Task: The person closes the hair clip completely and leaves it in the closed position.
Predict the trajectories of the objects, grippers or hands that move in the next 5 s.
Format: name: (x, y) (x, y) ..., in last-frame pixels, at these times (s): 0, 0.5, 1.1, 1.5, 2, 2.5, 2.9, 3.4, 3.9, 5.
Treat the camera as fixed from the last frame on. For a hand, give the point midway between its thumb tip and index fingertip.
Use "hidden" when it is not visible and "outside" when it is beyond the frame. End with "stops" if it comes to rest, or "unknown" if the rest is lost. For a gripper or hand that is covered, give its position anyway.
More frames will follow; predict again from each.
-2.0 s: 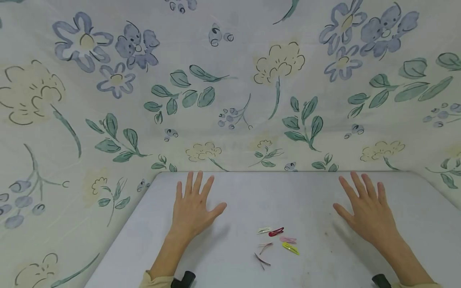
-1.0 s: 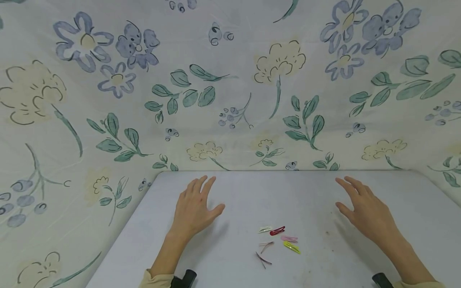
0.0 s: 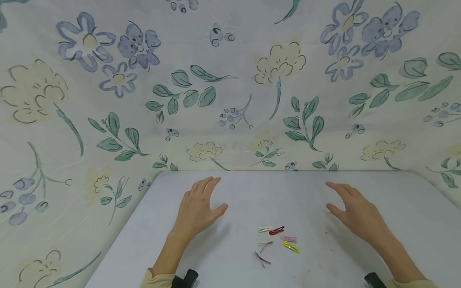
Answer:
left hand: (211, 190) (218, 195) (228, 204) (232, 209) (240, 213) (244, 217) (247, 219) (248, 225) (248, 227) (248, 230)
right hand: (314, 194) (302, 202) (291, 209) (285, 214) (277, 219) (269, 220) (264, 223) (258, 225) stops

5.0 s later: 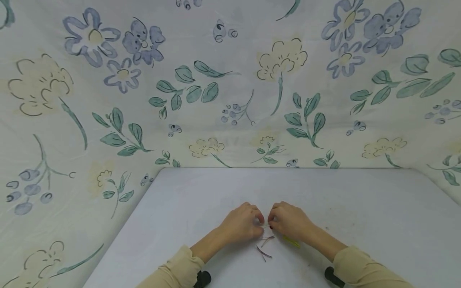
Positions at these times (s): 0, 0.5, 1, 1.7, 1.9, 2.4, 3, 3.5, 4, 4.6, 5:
cream hair clip: (266, 225) (266, 225) (266, 221) (266, 213) (266, 210) (267, 203) (271, 194) (273, 197) stops
left hand: (249, 225) (248, 224) (249, 220) (249, 212) (249, 209) (250, 202) (254, 195) (255, 197) stops
right hand: (257, 223) (258, 224) (258, 221) (259, 214) (259, 212) (261, 204) (264, 195) (265, 196) stops

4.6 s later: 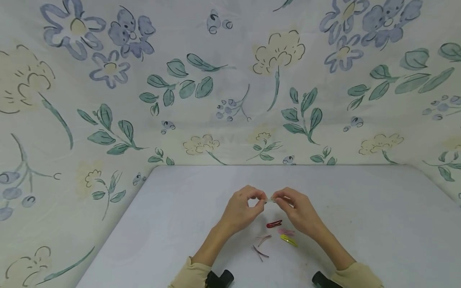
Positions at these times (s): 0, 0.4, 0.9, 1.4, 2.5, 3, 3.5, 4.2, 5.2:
right hand: (261, 199) (262, 198) (262, 197) (262, 197) (259, 194) (254, 194) (254, 199) (253, 203) (254, 205)

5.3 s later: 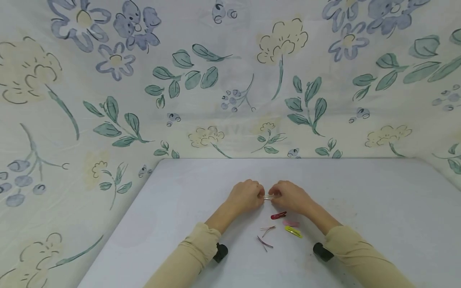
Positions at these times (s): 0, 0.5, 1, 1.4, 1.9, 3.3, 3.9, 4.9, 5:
red hair clip: (279, 215) (279, 215) (279, 215) (279, 215) (280, 212) (281, 215) (281, 211) (279, 188) (279, 188)
left hand: (250, 196) (257, 197) (261, 202) (264, 208) (264, 212) (264, 214) (265, 208) (264, 187) (264, 186)
right hand: (259, 197) (265, 199) (271, 206) (273, 210) (273, 212) (274, 215) (273, 210) (271, 189) (271, 188)

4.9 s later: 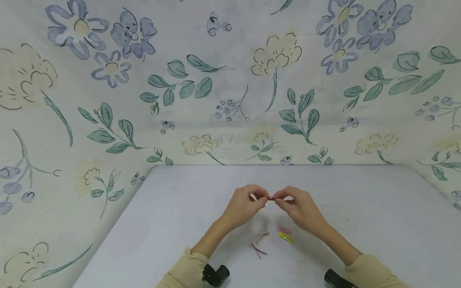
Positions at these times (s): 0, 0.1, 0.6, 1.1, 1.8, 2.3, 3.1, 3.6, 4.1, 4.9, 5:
red hair clip: (272, 198) (271, 198) (272, 196) (272, 198) (271, 197) (270, 196) (270, 194) (275, 190) (283, 190) (284, 202) (285, 203)
left hand: (255, 198) (255, 197) (257, 196) (257, 197) (256, 196) (255, 195) (255, 194) (261, 191) (268, 191) (268, 203) (267, 204)
right hand: (262, 200) (262, 199) (264, 197) (264, 198) (263, 198) (262, 195) (262, 195) (267, 192) (274, 191) (276, 203) (275, 204)

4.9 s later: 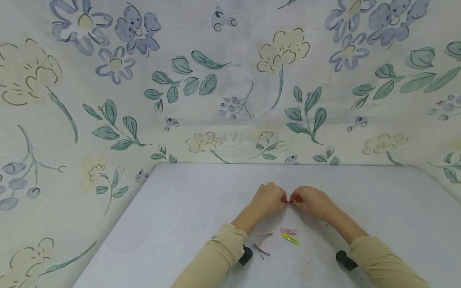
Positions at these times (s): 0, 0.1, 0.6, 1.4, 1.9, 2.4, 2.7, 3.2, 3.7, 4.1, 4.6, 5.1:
left hand: (272, 202) (271, 203) (271, 204) (270, 201) (268, 199) (262, 201) (259, 204) (254, 213) (251, 223) (251, 231) (251, 237) (251, 238)
right hand: (280, 203) (280, 204) (278, 204) (281, 205) (279, 207) (274, 212) (271, 214) (267, 220) (263, 226) (260, 230) (258, 235) (258, 235)

